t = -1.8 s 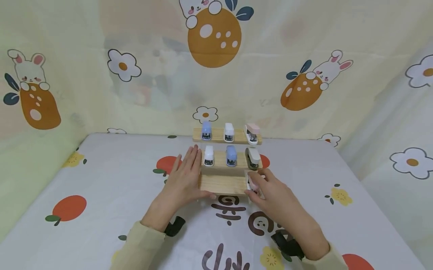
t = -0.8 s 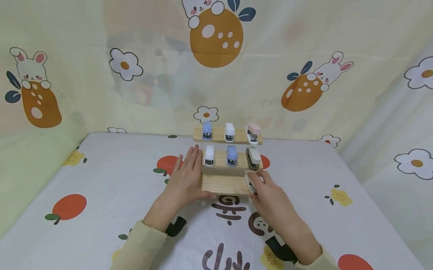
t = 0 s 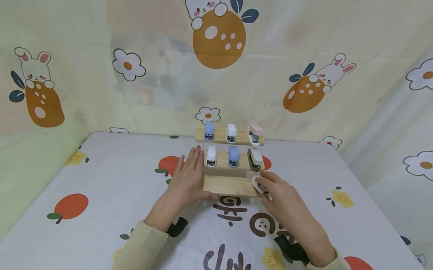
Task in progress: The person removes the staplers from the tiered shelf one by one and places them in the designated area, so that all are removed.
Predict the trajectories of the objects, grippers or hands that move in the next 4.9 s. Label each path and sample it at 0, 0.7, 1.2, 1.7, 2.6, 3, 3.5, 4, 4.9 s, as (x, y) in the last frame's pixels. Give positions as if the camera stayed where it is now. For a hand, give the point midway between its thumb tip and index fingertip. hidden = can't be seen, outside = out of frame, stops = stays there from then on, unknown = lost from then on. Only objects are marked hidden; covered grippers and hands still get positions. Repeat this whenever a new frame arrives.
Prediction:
pink mini stapler: (259, 185) (260, 188) (277, 186) (282, 175) (283, 173) (281, 175) (280, 177) (282, 175) hidden
right hand: (264, 186) (264, 187) (276, 182) (281, 171) (284, 170) (284, 173) (282, 176) (280, 172) (264, 157)

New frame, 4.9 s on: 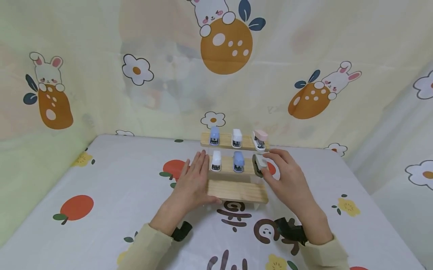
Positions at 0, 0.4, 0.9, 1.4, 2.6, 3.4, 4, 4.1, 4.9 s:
olive and cream mini stapler: (260, 165) (258, 165) (260, 168) (260, 170) (264, 173) (284, 169) (299, 170) (303, 171) (307, 175)
right hand: (269, 162) (261, 165) (263, 166) (262, 168) (266, 170) (284, 167) (299, 169) (301, 169) (307, 173)

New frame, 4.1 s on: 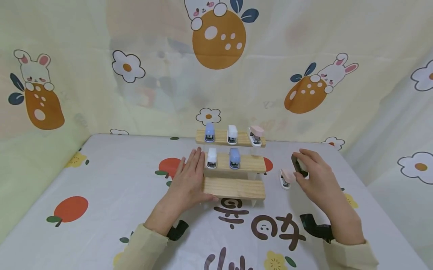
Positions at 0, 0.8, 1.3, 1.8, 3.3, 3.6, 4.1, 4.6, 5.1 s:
olive and cream mini stapler: (300, 166) (305, 170) (302, 174) (301, 177) stops
right hand: (298, 164) (304, 168) (302, 172) (300, 176) (302, 178) (301, 177) (300, 162) (282, 155) (259, 155)

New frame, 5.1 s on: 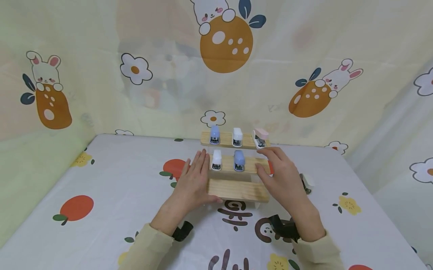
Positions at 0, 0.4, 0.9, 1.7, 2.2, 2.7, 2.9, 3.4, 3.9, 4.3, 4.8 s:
blue mini stapler: (239, 160) (239, 160) (239, 161) (242, 165) (246, 166) (252, 166) (253, 167) (262, 168) (276, 167) (287, 165) (303, 164)
right hand: (263, 158) (245, 160) (241, 162) (244, 164) (248, 164) (253, 164) (255, 165) (264, 166) (278, 166) (287, 164) (303, 162)

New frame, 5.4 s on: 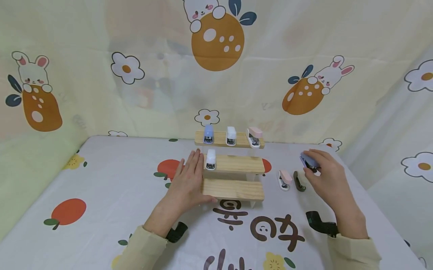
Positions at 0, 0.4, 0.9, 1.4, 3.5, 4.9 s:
blue mini stapler: (310, 162) (317, 165) (321, 169) (321, 174) (317, 181) (317, 181)
right hand: (309, 160) (315, 162) (319, 166) (318, 171) (319, 170) (267, 162)

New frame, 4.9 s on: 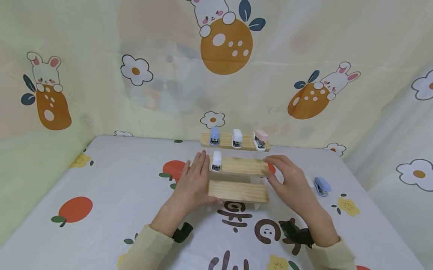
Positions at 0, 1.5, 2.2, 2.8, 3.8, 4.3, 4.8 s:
white mini stapler: (216, 161) (216, 161) (225, 163) (227, 166) (235, 168) (243, 169) (252, 171)
right hand: (272, 166) (224, 162) (229, 163) (230, 164) (236, 167) (244, 168) (253, 168)

